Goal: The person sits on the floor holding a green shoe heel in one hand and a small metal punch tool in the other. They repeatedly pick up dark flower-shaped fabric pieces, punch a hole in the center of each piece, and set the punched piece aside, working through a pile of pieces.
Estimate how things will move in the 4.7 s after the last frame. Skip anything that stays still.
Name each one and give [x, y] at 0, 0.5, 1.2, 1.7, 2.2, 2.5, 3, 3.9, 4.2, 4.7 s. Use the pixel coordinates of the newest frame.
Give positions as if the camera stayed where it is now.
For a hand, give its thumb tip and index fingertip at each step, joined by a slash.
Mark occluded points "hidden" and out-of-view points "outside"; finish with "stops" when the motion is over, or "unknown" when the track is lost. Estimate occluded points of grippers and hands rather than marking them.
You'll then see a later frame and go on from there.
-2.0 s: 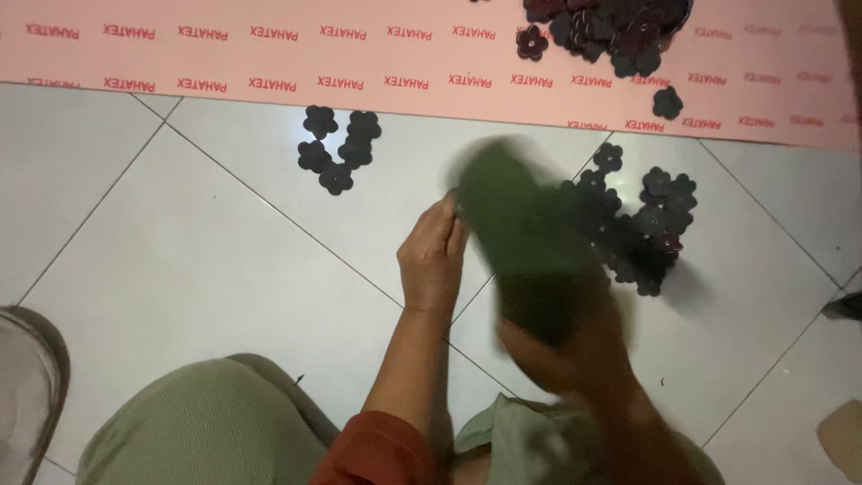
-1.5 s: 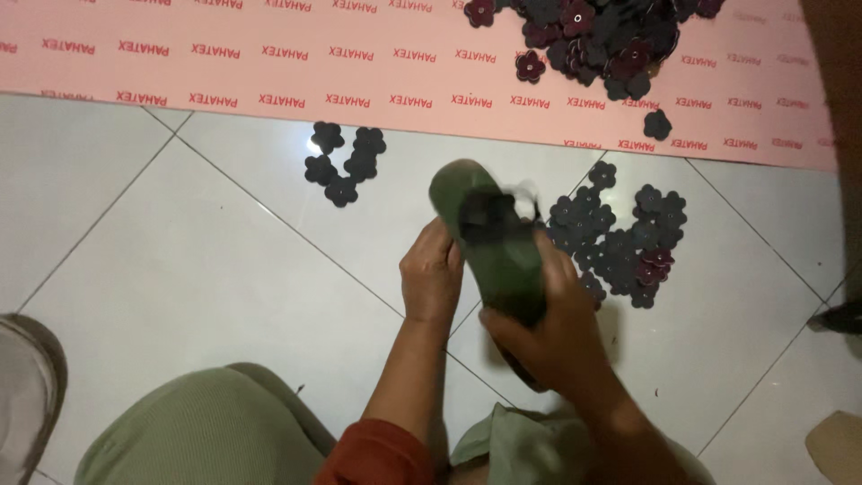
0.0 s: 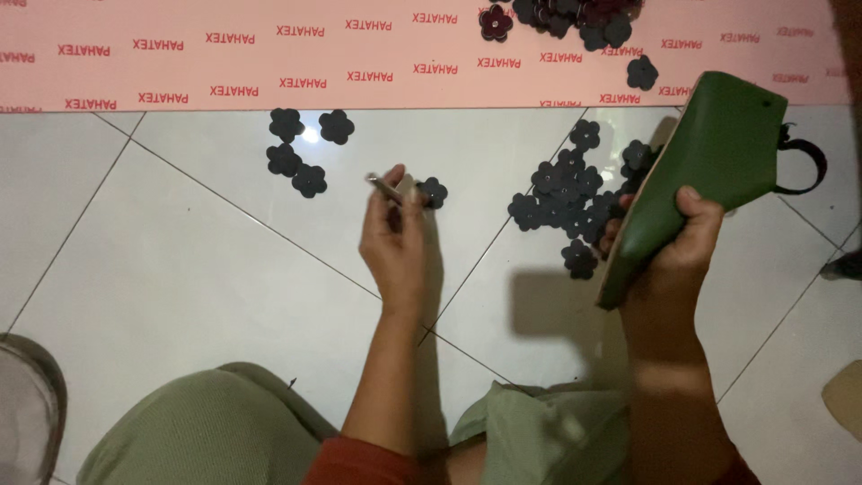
green shoe last: [696, 171] [685, 171] [666, 176] [663, 177] [632, 169] [644, 203] [620, 193] [671, 173] stops
metal hole punch: [387, 189] [386, 179] [394, 179] [397, 178] [419, 180] [440, 183] [452, 182] [497, 194] [504, 197] [361, 208]
dark fabric flower: [431, 193] [431, 193] [431, 193] [433, 196] hidden hidden hidden [510, 237] stops
dark fabric flower: [525, 210] [525, 210] [525, 210] [525, 210] [525, 210] [525, 210] [525, 210] [521, 210] [531, 212] [544, 229]
left hand: [411, 192]/[401, 172] [410, 172]/[398, 153] [419, 174]/[407, 156] [422, 176]/[413, 159] [437, 180]/[435, 164] [447, 185]/[443, 167] [451, 184]/[448, 165] [521, 215]/[492, 194] [513, 210]/[495, 202] [375, 209]/[370, 203]
right hand: [694, 193]/[649, 181] [683, 191]/[643, 179] [668, 190]/[627, 183] [665, 190]/[627, 182] [606, 214]/[602, 187] [560, 304]/[581, 256] [532, 296]/[556, 235] [660, 188]/[633, 171] [659, 188]/[627, 182] [663, 183]/[631, 173]

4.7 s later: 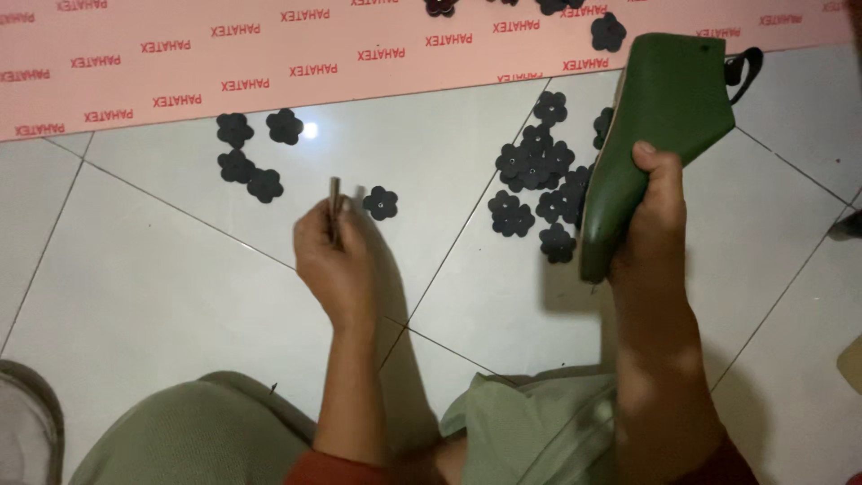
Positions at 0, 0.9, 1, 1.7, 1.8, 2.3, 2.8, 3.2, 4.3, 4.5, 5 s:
green shoe last: [651, 137] [636, 142] [641, 142] [631, 145] [631, 145] [632, 145] [631, 144] [626, 147] [627, 188] [478, 201] [680, 135]
metal hole punch: [334, 206] [397, 161] [413, 173] [357, 173] [353, 171] [345, 171] [348, 171] [356, 171] [420, 161] [423, 159] [428, 153]
dark fabric flower: [284, 127] [353, 151] [382, 164] [459, 211] stops
left hand: [349, 206]/[344, 200] [389, 177]/[383, 176] [412, 189]/[405, 183] [374, 167]/[366, 147] [373, 165]/[363, 143] [362, 165]/[343, 151] [368, 164]/[349, 150] [376, 166]/[362, 155] [420, 174]/[412, 153] [418, 175]/[406, 148] [430, 169]/[430, 148]
right hand: [648, 148]/[615, 141] [637, 149]/[603, 143] [638, 152]/[603, 145] [642, 148]/[602, 161] [641, 150]/[604, 162] [641, 150]/[602, 160] [639, 148]/[597, 163] [629, 153]/[596, 158] [508, 280]/[518, 223] [480, 259]/[504, 210] [671, 152]/[641, 131]

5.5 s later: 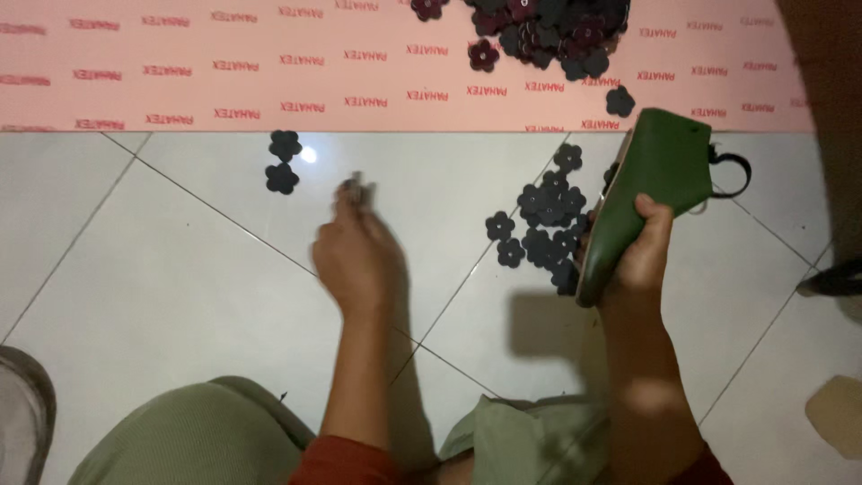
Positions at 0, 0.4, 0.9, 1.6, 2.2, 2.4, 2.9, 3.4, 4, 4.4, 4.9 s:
green shoe last: [644, 189] [639, 192] [633, 195] [622, 196] [486, 230] [618, 203] [622, 177] [649, 187] [633, 188] stops
metal hole punch: [357, 187] [398, 187] [393, 190] [403, 188] [437, 188] [448, 188] [478, 178] [235, 165] [223, 169] [232, 165] [231, 165]
dark fabric flower: [364, 195] [431, 203] [431, 203] [432, 203] hidden hidden hidden [496, 224] stops
left hand: [364, 208]/[346, 185] [414, 193]/[403, 174] [406, 188]/[398, 168] [421, 190]/[414, 170] [445, 198]/[442, 178] [448, 198]/[444, 173] [487, 198]/[483, 176] [255, 165]/[247, 150] [236, 157]/[220, 143] [244, 153]/[230, 141] [245, 152]/[235, 143]
right hand: [647, 198]/[602, 211] [644, 199]/[602, 205] [640, 201]/[597, 209] [623, 202]/[598, 202] [493, 287]/[527, 225] [540, 295]/[560, 237] [604, 211]/[606, 185] [657, 198]/[615, 205] [645, 190]/[601, 202] [646, 191]/[604, 198] [642, 193]/[607, 196]

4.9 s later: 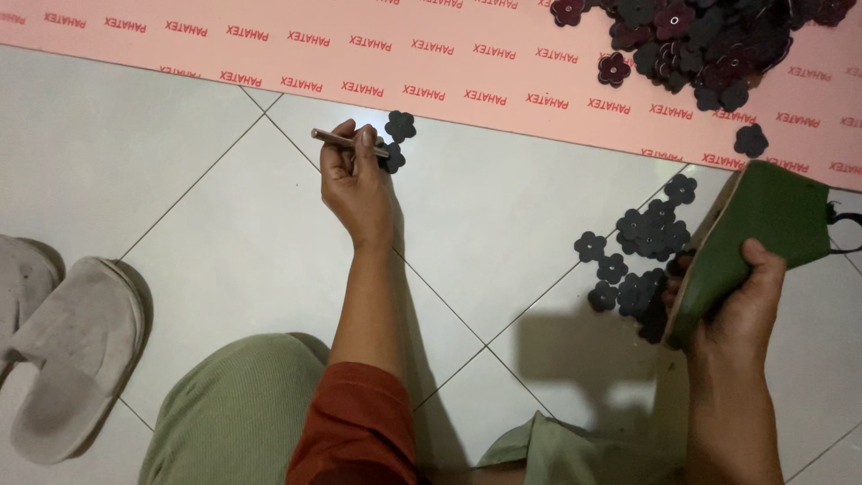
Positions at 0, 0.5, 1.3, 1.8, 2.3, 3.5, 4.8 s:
green shoe last: [748, 236] [745, 236] [701, 229] [639, 253] [600, 253] [748, 238] [730, 241]
metal hole punch: [349, 143] [351, 144] [541, 189] [573, 207] hidden [354, 110] [383, 108]
left hand: [365, 133]/[355, 123] [368, 134]/[357, 120] [538, 199]/[541, 175] [568, 216]/[573, 194] [565, 218]/[570, 197] [368, 103]/[359, 87] [396, 109]/[391, 96]
right hand: [755, 246]/[709, 240] [752, 248]/[711, 242] [679, 253]/[686, 227] [595, 323]/[624, 275] [581, 306]/[619, 262] [749, 250]/[722, 234] [734, 248]/[709, 236]

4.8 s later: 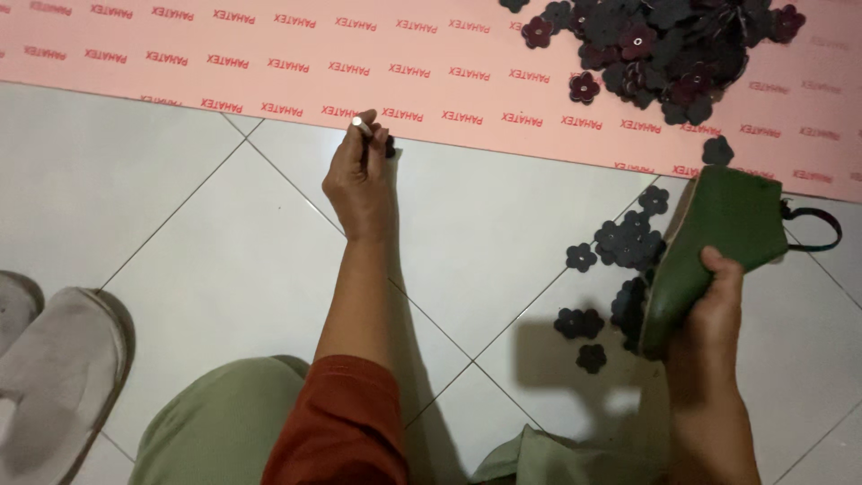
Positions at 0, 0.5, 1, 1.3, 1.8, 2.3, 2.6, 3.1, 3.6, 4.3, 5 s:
green shoe last: [708, 245] [653, 241] [594, 252] [704, 259] [720, 245] [766, 265] [803, 286] [795, 289] [790, 275] [791, 264] [774, 261]
metal hole punch: [364, 128] [562, 213] [563, 216] [564, 217] [448, 194] [524, 208] [624, 223] [669, 112] [606, 150] [589, 92] [493, 198]
dark fabric flower: [388, 145] hidden hidden hidden [545, 219] [546, 219] [655, 245] [667, 233] [680, 220] stops
maroon fabric flower with dark back: [583, 88] [583, 88] [583, 88] [583, 88] [583, 88] [583, 88] [583, 88] [583, 88] [583, 88] [591, 79] [533, 206]
left hand: [377, 129]/[372, 115] [560, 218]/[563, 203] [558, 224]/[559, 206] [561, 220]/[564, 204] [471, 194]/[480, 186] [543, 218]/[526, 215] [649, 239]/[614, 238] [676, 138]/[655, 137] [606, 156]/[597, 146] [587, 105]/[582, 88] [509, 199]/[494, 205]
right hand: [713, 252]/[689, 241] [629, 286]/[658, 249] [588, 314]/[616, 276] [599, 318]/[624, 283] [715, 260]/[689, 241] [786, 273]/[722, 264] [834, 292]/[761, 275] [823, 292]/[756, 275] [813, 281]/[754, 265] [812, 269]/[758, 253] [798, 267]/[740, 249]

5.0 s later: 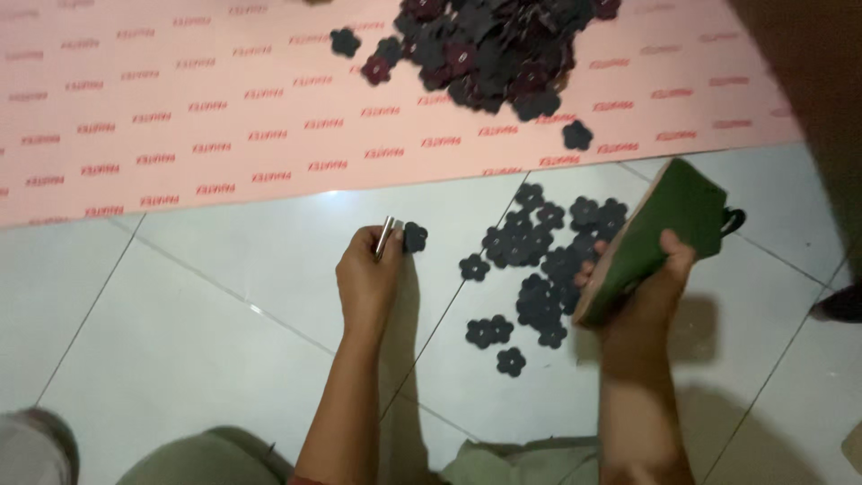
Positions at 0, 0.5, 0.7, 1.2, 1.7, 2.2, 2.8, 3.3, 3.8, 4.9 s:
green shoe last: [653, 232] [652, 232] [652, 232] [651, 232] [650, 233] [645, 234] [540, 290] [447, 276] [578, 228] [604, 233]
metal hole punch: [384, 236] [367, 230] [374, 230] [371, 234] [373, 234] [384, 238] [419, 240] [402, 239] [384, 238] [363, 73]
left hand: [396, 233]/[390, 240] [374, 236]/[361, 215] [383, 230]/[369, 214] [379, 233]/[366, 217] [382, 234]/[369, 218] [395, 242]/[388, 224] [418, 248]/[418, 232] [418, 254]/[424, 240] [402, 251]/[383, 239] [385, 81]/[364, 70]
right hand: [671, 235]/[626, 226] [668, 233]/[624, 223] [666, 234]/[621, 224] [664, 235]/[621, 225] [663, 234]/[619, 228] [653, 233]/[613, 232] [486, 346]/[495, 296] [457, 332]/[472, 273] [577, 244]/[561, 237] [608, 232]/[583, 231]

